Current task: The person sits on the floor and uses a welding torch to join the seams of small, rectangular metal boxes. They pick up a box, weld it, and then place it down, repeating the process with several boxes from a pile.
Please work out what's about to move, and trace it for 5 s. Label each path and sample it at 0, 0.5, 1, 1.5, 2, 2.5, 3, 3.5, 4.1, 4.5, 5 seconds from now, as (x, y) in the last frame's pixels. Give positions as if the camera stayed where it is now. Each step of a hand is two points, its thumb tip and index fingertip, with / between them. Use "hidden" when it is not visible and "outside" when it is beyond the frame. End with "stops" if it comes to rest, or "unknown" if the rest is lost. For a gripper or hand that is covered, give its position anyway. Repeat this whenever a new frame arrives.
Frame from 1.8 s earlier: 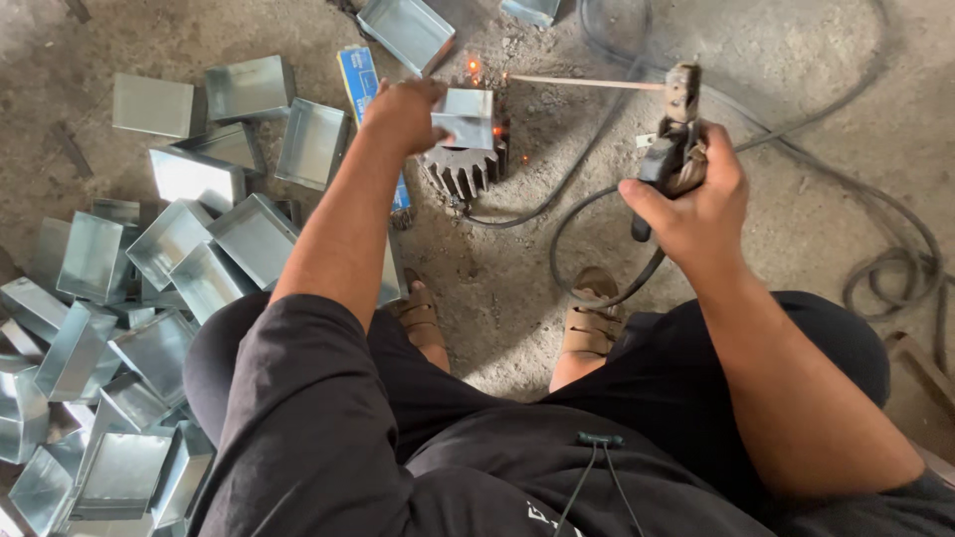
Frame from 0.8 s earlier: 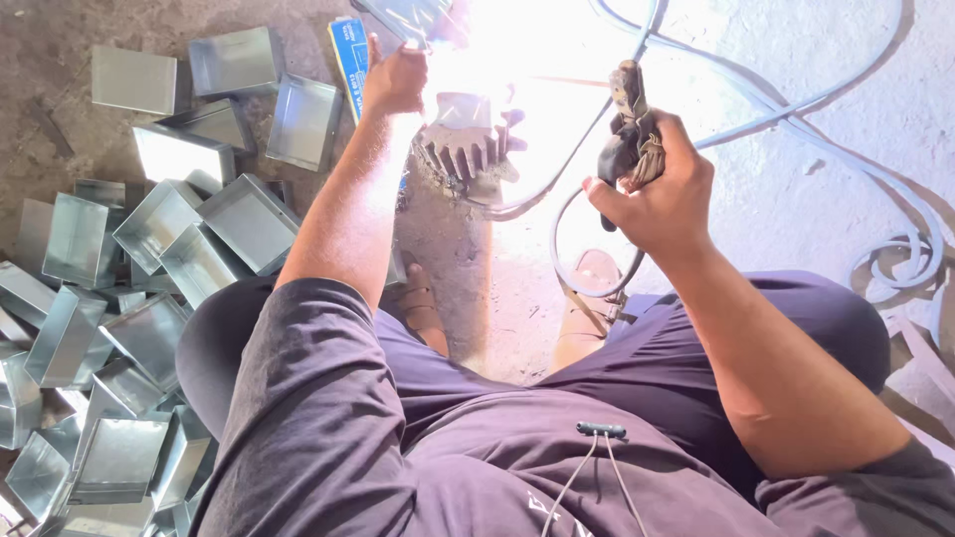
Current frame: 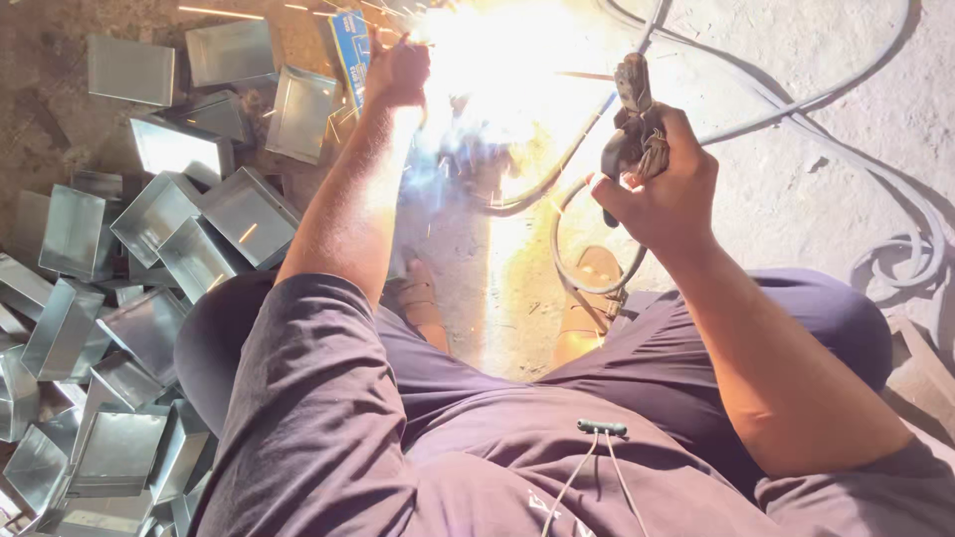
welding electrode holder with rod: (628, 134) (668, 119) (628, 136) (655, 124) (680, 117) (688, 120) (667, 128) (643, 147) (639, 147) (643, 145) (649, 140)
left hand: (422, 85)/(427, 55) (418, 93)/outside (403, 89)/outside (411, 95)/outside (424, 108)/(433, 111) (417, 137)/(393, 128) (444, 114)/(447, 67) (410, 105)/(409, 81) (410, 91)/(399, 74) (409, 93)/(399, 54) (418, 103)/(410, 35)
right hand: (597, 174)/(632, 129) (622, 156)/(671, 119) (592, 174)/(640, 128) (609, 162)/(656, 125) (626, 153)/(680, 119) (632, 154)/(684, 118) (629, 159)/(672, 128) (610, 183)/(651, 130) (610, 181)/(644, 132) (615, 182)/(648, 127) (614, 172)/(650, 136)

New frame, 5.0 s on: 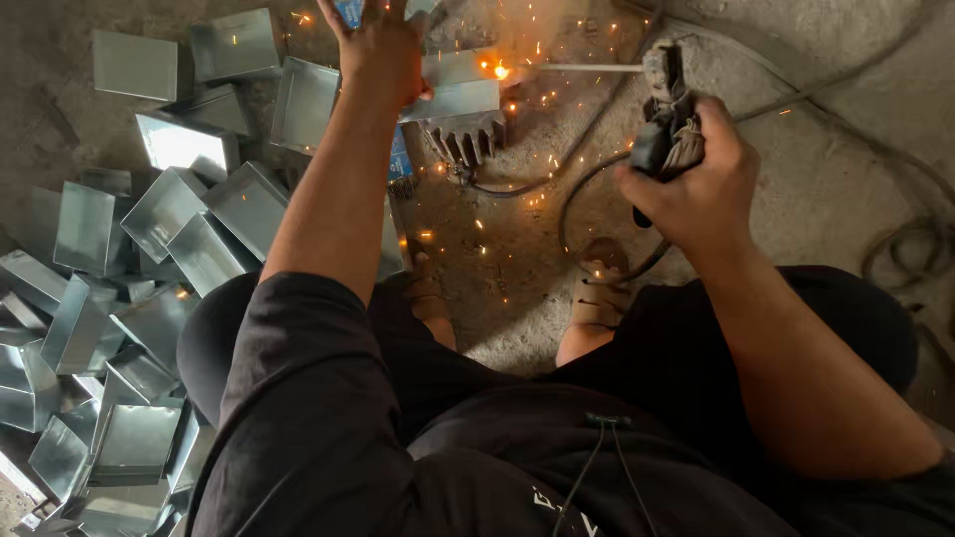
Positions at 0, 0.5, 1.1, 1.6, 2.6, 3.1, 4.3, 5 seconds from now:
welding electrode holder with rod: (661, 128) (673, 118) (703, 108) (657, 125) (643, 127) (652, 118) (797, 74) (756, 52)
left hand: (425, 96)/(416, 27) (424, 76)/outside (416, 79)/(417, 67) (427, 96)/(431, 67) (424, 76)/(427, 65) (430, 97)/(426, 50) outside (416, 227)/(408, 232)
right hand: (624, 162)/(662, 124) (631, 160)/(676, 111) (653, 145)/(701, 106) (622, 161)/(664, 118) (615, 165)/(648, 113) (616, 153)/(662, 105) (738, 100)/(785, 79) (708, 92)/(733, 55)

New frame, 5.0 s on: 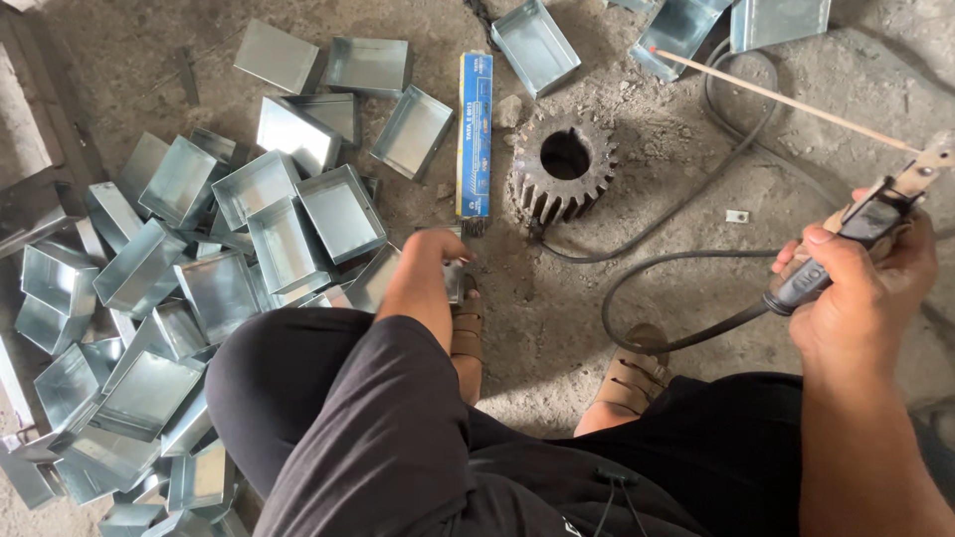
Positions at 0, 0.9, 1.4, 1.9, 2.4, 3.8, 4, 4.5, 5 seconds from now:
welding electrode holder with rod: (877, 218) (870, 230) (894, 250) (891, 240) (901, 237) (947, 247) (954, 254) (856, 234) (747, 246)
small rectangular metal box: (446, 274) (563, 136) (557, 170) (564, 161) (567, 174) (570, 210) (572, 226) (581, 155) (572, 141)
left hand: (471, 259)/(461, 261) (554, 180)/(570, 174) (535, 147)/(525, 110) (529, 157)/(525, 113) (535, 164)/(571, 111) (559, 202)/(572, 175) (554, 192)/(576, 175) (542, 164)/(565, 120) (527, 147)/(536, 112)
right hand: (820, 238)/(852, 213) (816, 237)/(865, 209) (837, 257)/(886, 230) (829, 253)/(877, 225) (846, 252)/(886, 213) (901, 258)/(936, 218) (903, 263)/(944, 220) (796, 243)/(844, 235) (703, 256)/(757, 219)

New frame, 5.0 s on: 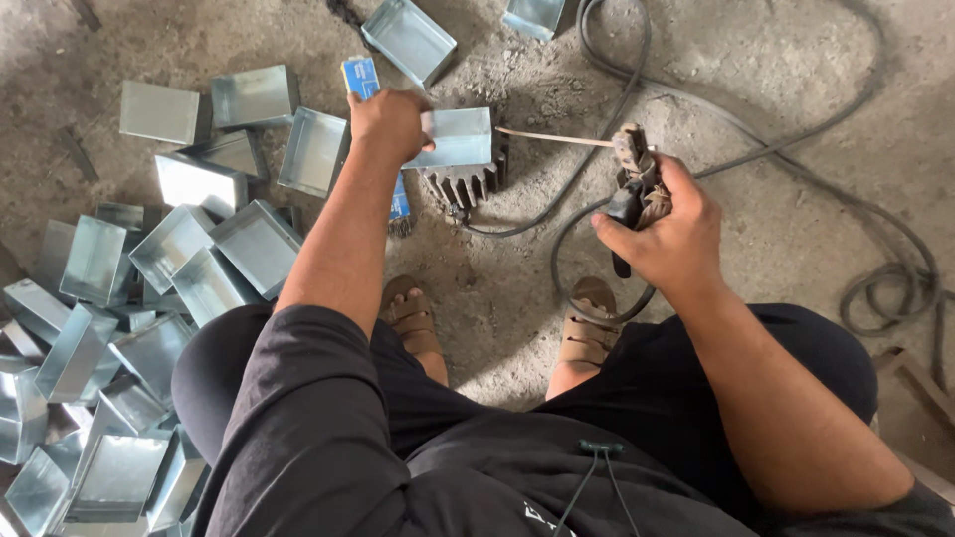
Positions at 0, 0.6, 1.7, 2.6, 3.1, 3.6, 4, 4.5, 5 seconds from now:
welding electrode holder with rod: (633, 194) (621, 195) (649, 174) (623, 186) (614, 185) (613, 183) (626, 178) (623, 178) (648, 166)
small rectangular metal box: (451, 137) (453, 139) (445, 118) (455, 142) (460, 145) (464, 148) (464, 145) (464, 141) (455, 146)
left hand: (427, 150)/(425, 114) (433, 152)/(419, 114) (455, 137)/(440, 101) (427, 144)/(436, 131) (432, 149)/(442, 134) (428, 147)/(424, 134) (430, 119)/(428, 114) (437, 124)/(441, 114) (433, 174)/(447, 168)
right hand: (597, 215)/(634, 167) (589, 218)/(622, 166) (612, 196)/(651, 159) (592, 209)/(627, 168) (585, 208)/(618, 167) (589, 203)/(614, 164) (597, 203)/(621, 164) (591, 199)/(628, 156) (608, 183)/(649, 153)

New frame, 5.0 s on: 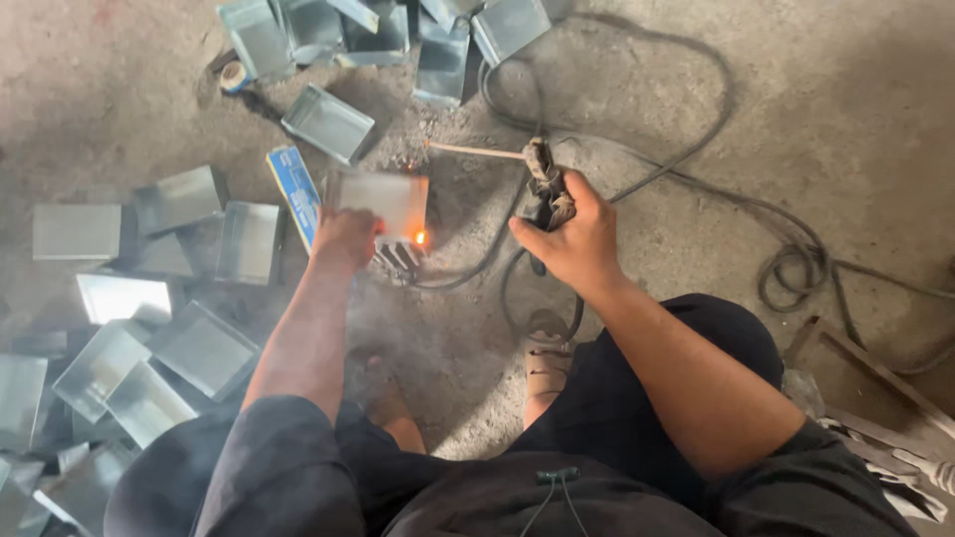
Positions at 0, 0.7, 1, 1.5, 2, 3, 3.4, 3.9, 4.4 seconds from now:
welding electrode holder with rod: (545, 200) (555, 204) (548, 207) (535, 217) (532, 218) (532, 215) (534, 216) (534, 211) (536, 208)
small rectangular metal box: (380, 207) (349, 192) (378, 212) (377, 197) (385, 194) (388, 186) stops
left hand: (364, 237)/(377, 229) (323, 192)/(313, 182) (375, 213)/(372, 182) (348, 210)/(346, 179) (360, 203)/(359, 183) (357, 192)/(355, 180) (349, 181)/(355, 178) (364, 190)/(359, 175) (363, 187)/(353, 173)
right hand: (514, 221)/(543, 189) (525, 224)/(556, 200) (520, 227)/(551, 192) (510, 241)/(536, 188) (508, 245)/(533, 190) (508, 242)/(530, 193) (518, 240)/(532, 191) (510, 236)/(535, 187) (518, 238)/(536, 196)

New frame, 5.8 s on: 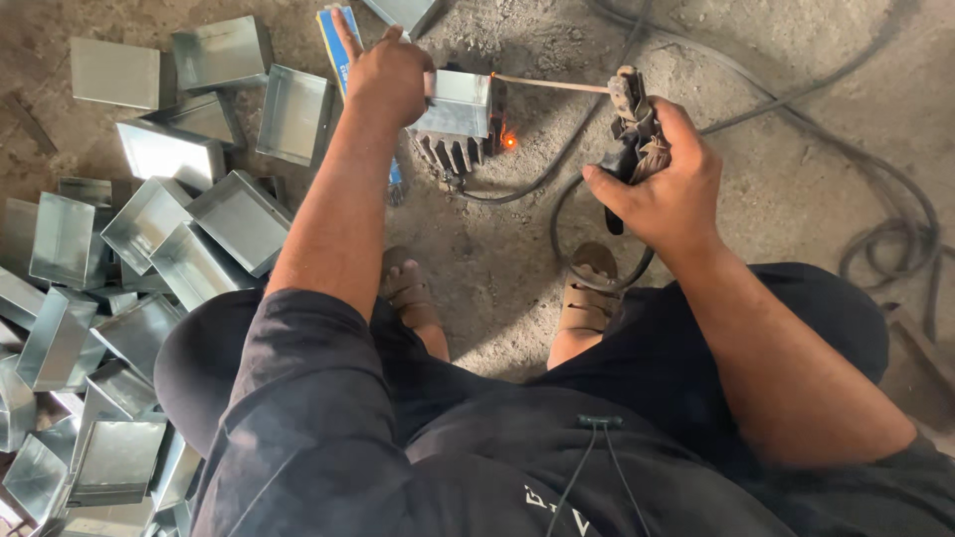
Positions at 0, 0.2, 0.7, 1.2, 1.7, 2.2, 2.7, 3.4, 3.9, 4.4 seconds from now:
welding electrode holder with rod: (627, 140) (624, 143) (630, 142) (633, 134) (666, 105) (612, 125) (617, 124) (666, 97) (690, 86) (717, 78)
small rectangular metal box: (454, 103) (454, 104) (456, 104) (458, 104) (453, 105) (450, 96) (448, 107) (445, 124) (446, 164) hidden
left hand: (409, 97)/(431, 88) (408, 97)/(431, 83) (420, 80)/(422, 63) (421, 85)/(420, 83) (415, 103)/(431, 76) (408, 88)/(427, 73) (405, 82)/(407, 83) (414, 126)/(422, 100) (415, 166)/(429, 141) outside
right hand: (589, 169)/(636, 108) (588, 170)/(634, 111) (594, 168)/(631, 109) (602, 157)/(642, 105) (615, 129)/(665, 99) (575, 153)/(616, 100) (583, 144)/(620, 92) (617, 117)/(672, 81) (638, 101)/(689, 78) (678, 83)/(716, 65)

